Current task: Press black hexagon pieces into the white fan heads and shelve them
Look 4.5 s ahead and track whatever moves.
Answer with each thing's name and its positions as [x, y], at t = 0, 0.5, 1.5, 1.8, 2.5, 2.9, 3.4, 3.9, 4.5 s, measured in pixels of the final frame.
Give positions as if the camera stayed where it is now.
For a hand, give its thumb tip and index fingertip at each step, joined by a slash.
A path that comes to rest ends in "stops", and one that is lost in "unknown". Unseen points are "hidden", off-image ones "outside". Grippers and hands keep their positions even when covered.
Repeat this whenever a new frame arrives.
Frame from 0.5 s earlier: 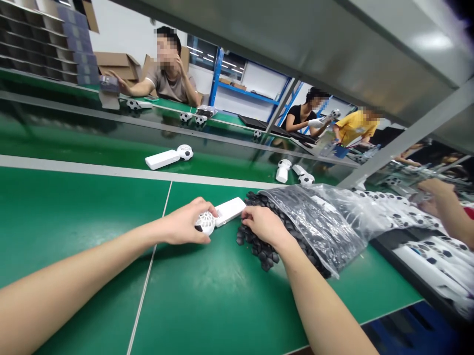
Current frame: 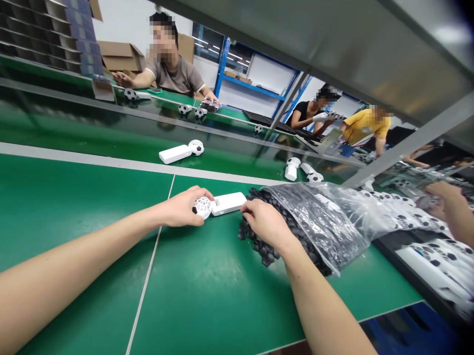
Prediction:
white soccer-ball handheld fan: [218, 205] [219, 205] [222, 206] [219, 206] [208, 205] [211, 203] [220, 196] [216, 195] [214, 191]
black hexagon piece: [243, 210] [222, 212] [210, 218] hidden hidden hidden hidden hidden hidden
left hand: [201, 221]/[213, 202] [201, 221]/[213, 203] [213, 222]/[214, 209] [211, 213]/[212, 200] [211, 194]/[208, 192] [212, 195]/[208, 184] [219, 204]/[220, 176] [213, 204]/[212, 184] [209, 203]/[208, 184]
right hand: [248, 213]/[241, 213] [225, 213]/[219, 214] [211, 218]/[214, 218] [214, 211]/[221, 204] [237, 205]/[233, 195] [234, 207]/[234, 198] [214, 220]/[217, 214] [213, 219]/[222, 208] [213, 221]/[222, 205]

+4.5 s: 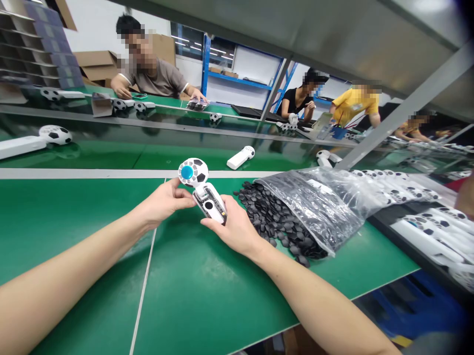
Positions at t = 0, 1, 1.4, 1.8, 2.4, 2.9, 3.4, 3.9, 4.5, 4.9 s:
white soccer-ball handheld fan: [204, 190] [206, 215] [204, 216] [201, 217] [206, 212] [206, 208] [205, 210] [204, 209] [222, 191] [201, 145]
left hand: [200, 203]/[197, 185] [199, 210]/[197, 193] [205, 208]/[206, 192] [209, 204]/[209, 192] [203, 197]/[204, 188] [201, 202]/[199, 193] [201, 204]/[198, 194] [200, 206]/[198, 194] [220, 218]/[218, 212] [201, 158]/[202, 160]
right hand: [205, 220]/[214, 203] [207, 213]/[211, 217] [205, 219]/[210, 210] [201, 226]/[206, 204] [206, 219]/[211, 202] [210, 213]/[213, 200] [210, 216]/[212, 200] [208, 219]/[211, 199] [223, 197]/[226, 188] [223, 198]/[226, 189]

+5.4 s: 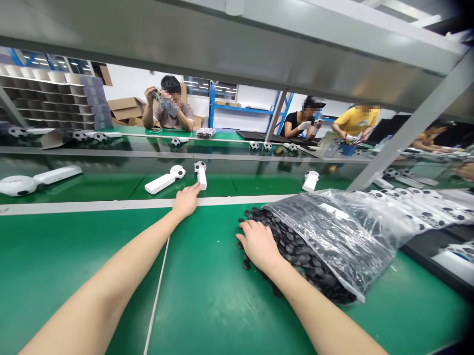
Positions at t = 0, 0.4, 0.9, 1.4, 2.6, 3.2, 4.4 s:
white soccer-ball handheld fan: [201, 175] [293, 185] stops
white soccer-ball handheld fan: [39, 180] [39, 180] [39, 180] [39, 180] [90, 177] [142, 192] [199, 239]
black hexagon piece: hidden [233, 234] [229, 244] [227, 242] [227, 245] [225, 242] [214, 248]
left hand: [199, 196]/[203, 189] [212, 225]/[224, 221] [221, 257]/[225, 252] [229, 247]/[218, 253] [119, 185]/[112, 170] [146, 206]/[151, 195] [216, 252]/[216, 232]
right hand: [240, 235]/[240, 228] [237, 237]/[229, 236] [232, 247]/[225, 245] [230, 240]/[223, 241] [229, 245]/[227, 251] [229, 245]/[225, 248] [216, 249]/[220, 240]

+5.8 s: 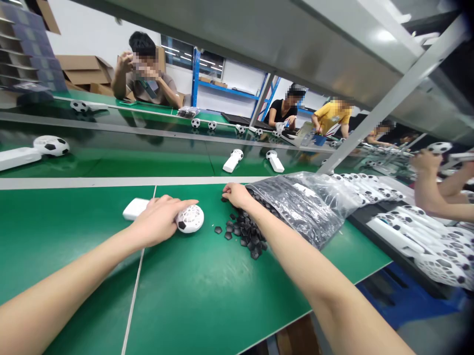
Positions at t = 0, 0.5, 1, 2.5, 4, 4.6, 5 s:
white soccer-ball handheld fan: [167, 214] [173, 211] [173, 210] [190, 210] [192, 211] [192, 209] [196, 210]
black hexagon piece: [224, 198] [204, 214] [197, 225] [184, 232] [184, 231] hidden hidden
black hexagon piece: hidden hidden hidden [216, 226] [209, 221] [201, 228] [200, 230]
left hand: [172, 221]/[198, 203] [189, 235]/[198, 203] [200, 236]/[198, 203] [193, 240]/[206, 216] [199, 241]/[208, 218] [203, 235]/[206, 220] [201, 236]/[206, 218]
right hand: [224, 196]/[223, 194] [205, 216]/[205, 216] [199, 226]/[201, 226] [219, 234]/[219, 232] [209, 222]/[210, 220] [200, 230]/[208, 225] [211, 207]/[216, 211]

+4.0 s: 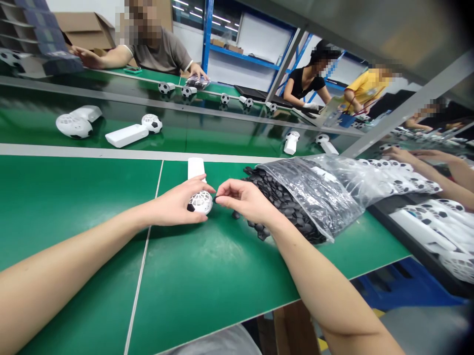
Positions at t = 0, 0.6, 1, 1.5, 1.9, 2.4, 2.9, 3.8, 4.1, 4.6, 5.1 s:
white soccer-ball handheld fan: [199, 187] [199, 185] [204, 187] [207, 185] [209, 193] [211, 194] [215, 194] [215, 189] [176, 157] [158, 121] [158, 121]
white soccer-ball handheld fan: [78, 120] [78, 120] [78, 120] [78, 120] [78, 120] [78, 120] [78, 120] [78, 120] [78, 120] [183, 124] [194, 148]
black hexagon piece: [216, 198] [208, 205] [207, 207] [200, 202] [187, 202] hidden hidden hidden hidden hidden hidden
black hexagon piece: hidden hidden hidden hidden [230, 181] [207, 199] [200, 206] hidden hidden hidden hidden
left hand: [206, 218]/[215, 195] [209, 212]/[213, 198] [207, 213]/[214, 196] [208, 209]/[209, 186] [199, 209]/[208, 186] [206, 216]/[206, 190] [208, 214]/[207, 192] [201, 209]/[206, 191] [166, 174]/[163, 158] [179, 137]/[175, 119] [192, 171]/[196, 152]
right hand: [217, 200]/[218, 198] [207, 207]/[215, 203] [219, 185]/[225, 189] [229, 187]/[228, 186] [230, 183]/[227, 181] [212, 201]/[206, 201] [202, 206]/[200, 206] [199, 206]/[207, 203] [226, 186]/[227, 178] [250, 189]/[243, 188] [245, 186]/[239, 186]

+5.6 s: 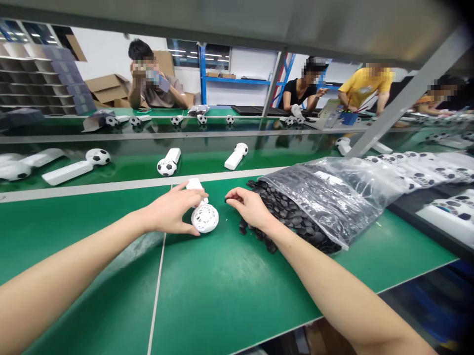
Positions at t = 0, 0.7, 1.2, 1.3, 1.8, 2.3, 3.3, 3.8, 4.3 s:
white soccer-ball handheld fan: [201, 206] [173, 227] [177, 229] [177, 227] [185, 217] [189, 209] stops
black hexagon piece: [227, 199] [205, 225] [203, 227] [203, 227] [202, 230] [196, 221] stops
black hexagon piece: hidden hidden hidden hidden hidden [224, 208] [210, 223] stops
left hand: [200, 234]/[202, 209] [213, 237]/[204, 216] [211, 236]/[206, 211] [210, 236]/[204, 211] [194, 225]/[214, 206] [189, 215]/[213, 203] [214, 231]/[214, 204] stops
right hand: [228, 200]/[226, 199] [206, 228]/[206, 228] [204, 229]/[205, 206] [203, 230]/[204, 208] [239, 205]/[241, 202] [229, 207]/[222, 209] [208, 226]/[209, 206] [212, 224]/[210, 224] [212, 225]/[208, 224]

